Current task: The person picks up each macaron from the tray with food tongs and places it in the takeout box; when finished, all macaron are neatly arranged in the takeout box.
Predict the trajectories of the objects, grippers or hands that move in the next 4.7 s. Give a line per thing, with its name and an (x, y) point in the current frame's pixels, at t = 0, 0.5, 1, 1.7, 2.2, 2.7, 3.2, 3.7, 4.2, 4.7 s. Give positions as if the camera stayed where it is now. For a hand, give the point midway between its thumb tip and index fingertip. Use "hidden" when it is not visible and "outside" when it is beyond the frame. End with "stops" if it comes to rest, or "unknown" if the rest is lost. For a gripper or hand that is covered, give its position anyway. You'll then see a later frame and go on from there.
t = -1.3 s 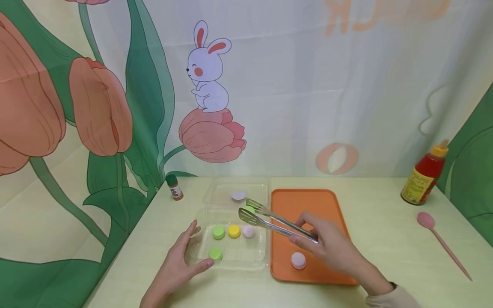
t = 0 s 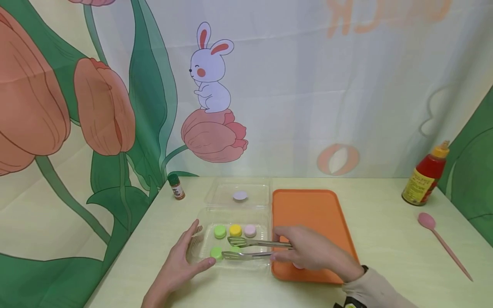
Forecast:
metal food tongs: (260, 249) (261, 247) (273, 224) (312, 204) (325, 219) (341, 248) (342, 264) (339, 265) (338, 264) (332, 248)
pink macaron: (298, 266) (298, 266) (298, 266) (298, 266) (298, 266) (298, 266) (298, 266) (298, 266) (301, 255) (294, 240)
right hand: (271, 247) (273, 246) (284, 229) (318, 211) (332, 224) (346, 247) (351, 262) (346, 265) (347, 265) (341, 251)

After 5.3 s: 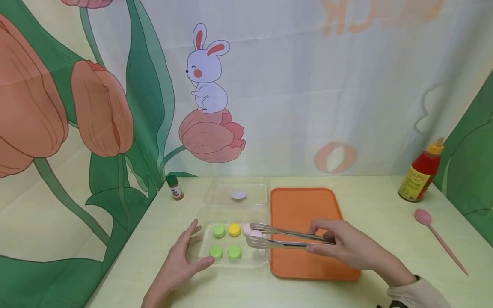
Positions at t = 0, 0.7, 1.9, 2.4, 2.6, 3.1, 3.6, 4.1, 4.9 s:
metal food tongs: (291, 239) (277, 242) (278, 242) (286, 228) (299, 216) (338, 199) (375, 196) (385, 209) (377, 223)
pink macaron: (256, 237) (247, 246) (248, 251) stops
right hand: (304, 238) (284, 237) (288, 239) (299, 230) (308, 223) (340, 208) (370, 208) (381, 217) (376, 230)

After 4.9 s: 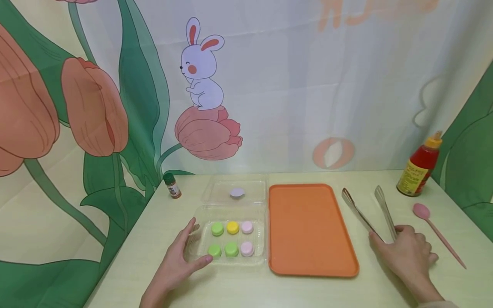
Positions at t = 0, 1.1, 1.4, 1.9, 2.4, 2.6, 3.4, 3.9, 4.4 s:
left hand: (208, 228) (200, 222) (197, 215) (201, 189) (202, 194) (202, 198) (203, 200) (201, 199) (200, 204)
right hand: (374, 226) (373, 210) (354, 193) (306, 179) (276, 189) (271, 194) (265, 198) stops

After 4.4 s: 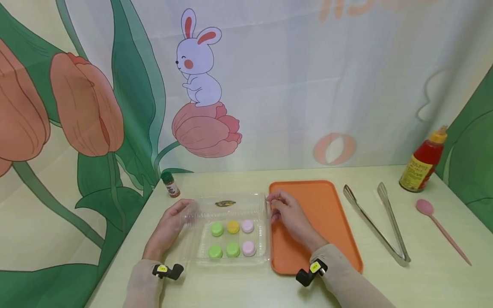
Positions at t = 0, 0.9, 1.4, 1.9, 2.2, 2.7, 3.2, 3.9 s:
left hand: (200, 203) (199, 205) (199, 205) (193, 221) (192, 232) (191, 237) stops
right hand: (268, 197) (267, 219) (264, 231) (264, 234) stops

